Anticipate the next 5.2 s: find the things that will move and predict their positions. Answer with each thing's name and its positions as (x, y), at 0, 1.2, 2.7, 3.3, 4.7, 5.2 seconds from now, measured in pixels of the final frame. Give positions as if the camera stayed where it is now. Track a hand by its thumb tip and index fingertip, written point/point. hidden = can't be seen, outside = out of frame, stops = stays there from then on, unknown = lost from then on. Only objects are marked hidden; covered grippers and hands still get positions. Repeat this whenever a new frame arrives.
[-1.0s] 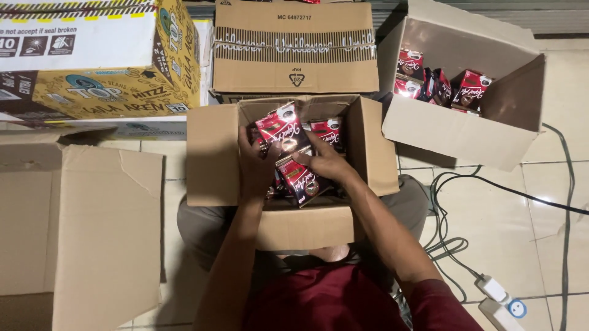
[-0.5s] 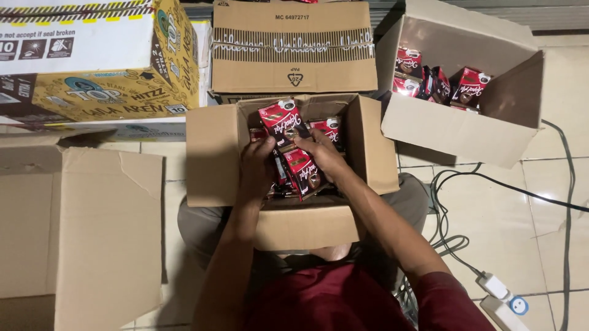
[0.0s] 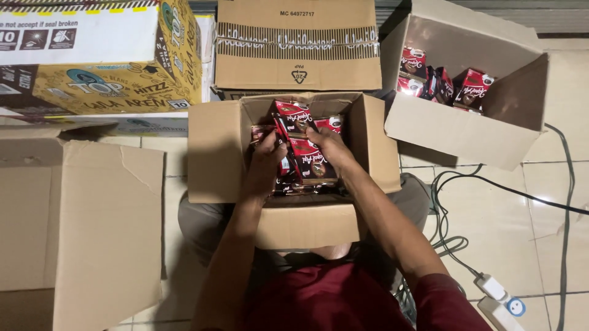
bunch of red and black coffee sachets: (300, 144) (300, 146) (273, 144) (279, 148) (483, 85) (465, 93)
left hand: (292, 143)/(289, 123) (275, 147)/(259, 125) (264, 130)/(262, 135) (272, 129)/(260, 124) (478, 79)/(463, 63) (448, 101)/(434, 88)
right hand: (309, 131)/(310, 137) (308, 132)/(306, 129) (285, 159)/(288, 135) (278, 170)/(288, 142) (480, 87)/(484, 76) (459, 104)/(470, 94)

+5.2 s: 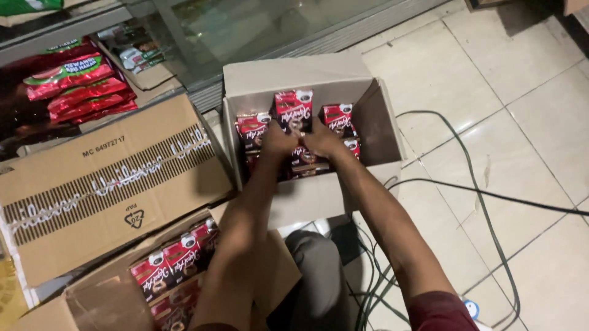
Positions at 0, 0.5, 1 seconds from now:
bunch of red and black coffee sachets: (298, 131) (301, 135) (267, 146)
left hand: (295, 136)/(279, 128) (296, 157)/(292, 144) outside
right hand: (301, 141)/(308, 124) (304, 155)/(304, 126) (248, 245)/(242, 242)

